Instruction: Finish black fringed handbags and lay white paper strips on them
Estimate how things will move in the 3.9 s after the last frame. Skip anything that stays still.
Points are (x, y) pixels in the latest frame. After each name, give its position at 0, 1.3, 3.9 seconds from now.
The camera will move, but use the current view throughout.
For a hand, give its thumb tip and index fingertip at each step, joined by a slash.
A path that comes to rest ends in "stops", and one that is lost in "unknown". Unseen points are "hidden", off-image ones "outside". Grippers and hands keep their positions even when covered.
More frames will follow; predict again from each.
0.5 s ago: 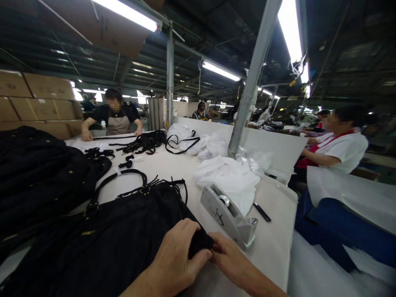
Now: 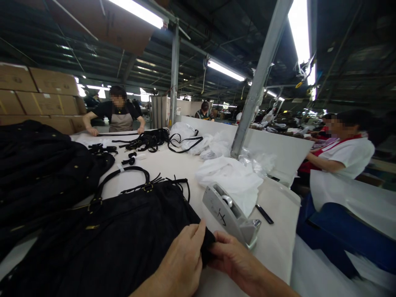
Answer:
black fringed handbag: (118, 243) (116, 240) (112, 251)
left hand: (193, 254)/(207, 223) (207, 254)/(214, 250) (142, 268)/(150, 251)

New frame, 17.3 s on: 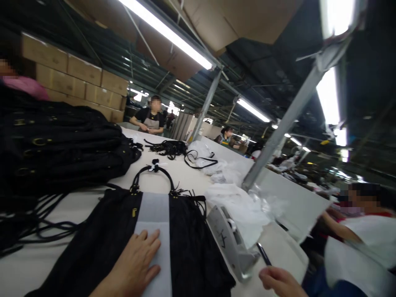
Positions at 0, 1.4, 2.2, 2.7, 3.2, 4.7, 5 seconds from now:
white paper strip: (153, 235) (153, 231) (154, 234) (153, 235) (153, 237) (151, 224) (151, 225)
left hand: (152, 266)/(161, 243) (163, 266)/(166, 242) (151, 257)/(157, 236) (152, 255)/(158, 238) (155, 267)/(158, 245) (157, 250)/(160, 245) (157, 252)/(160, 246)

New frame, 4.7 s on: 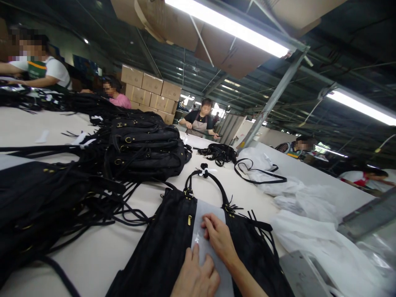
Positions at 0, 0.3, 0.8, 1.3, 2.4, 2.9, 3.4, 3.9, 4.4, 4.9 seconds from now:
black fringed handbag: (198, 252) (198, 252) (198, 252) (198, 252) (198, 252) (201, 273) (205, 275) (213, 264) (206, 231) (213, 237)
white paper strip: (209, 243) (210, 244) (211, 247) (210, 247) outside (299, 287) stops
left hand: (217, 281)/(218, 274) (216, 283)/(217, 275) (220, 296)/(218, 272) outside/(219, 272) outside/(217, 272) (140, 252)/(146, 232) (141, 253)/(141, 246) (267, 295)/(297, 292) (276, 289)/(281, 289) (292, 275)/(302, 291)
right hand: (203, 220)/(201, 223) (203, 224)/(205, 231) (199, 226)/(203, 232) (199, 226)/(201, 230) (239, 267)/(230, 249) outside outside outside outside/(280, 280) (289, 285)/(279, 275)

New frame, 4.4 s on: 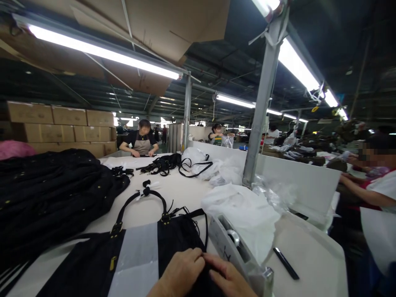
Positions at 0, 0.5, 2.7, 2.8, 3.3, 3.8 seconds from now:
black fringed handbag: (133, 262) (129, 269) (130, 281) (128, 283) (131, 286) (130, 292)
left hand: (198, 269)/(201, 266) (195, 249)/(203, 257) (201, 273)/(209, 270) (203, 282)/(212, 275) (210, 292)/(216, 277) outside/(222, 286)
right hand: (207, 272)/(197, 259) (201, 258)/(195, 255) unknown

